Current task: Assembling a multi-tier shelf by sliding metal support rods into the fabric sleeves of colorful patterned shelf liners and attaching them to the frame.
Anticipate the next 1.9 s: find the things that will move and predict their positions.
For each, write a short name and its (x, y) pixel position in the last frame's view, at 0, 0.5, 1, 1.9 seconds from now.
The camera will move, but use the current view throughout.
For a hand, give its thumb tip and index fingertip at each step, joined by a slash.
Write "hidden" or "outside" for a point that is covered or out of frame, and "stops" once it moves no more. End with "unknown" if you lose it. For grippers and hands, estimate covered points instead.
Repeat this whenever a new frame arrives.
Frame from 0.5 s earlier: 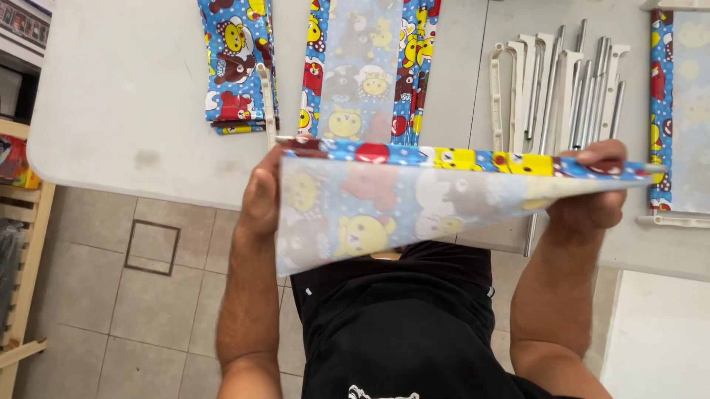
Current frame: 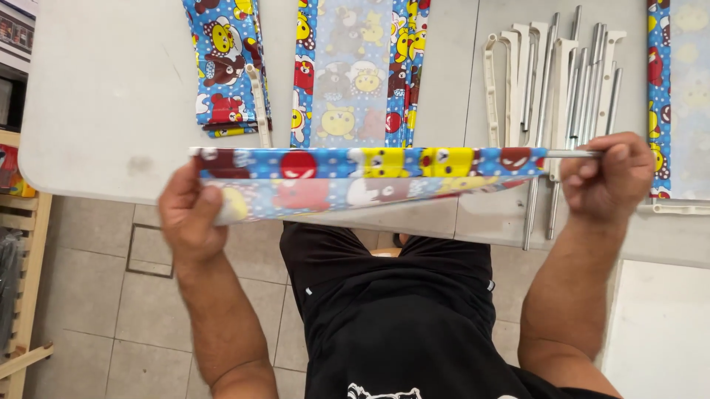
blue cartoon-print fabric shelf liner: (372, 177) (355, 196) (340, 213) (364, 76)
long metal support rod: (560, 154) (687, 102) (588, 117) (580, 99)
right hand: (622, 151)/(596, 150) (706, 187)/(709, 187) (573, 195)/(575, 197) (521, 187)/(526, 185)

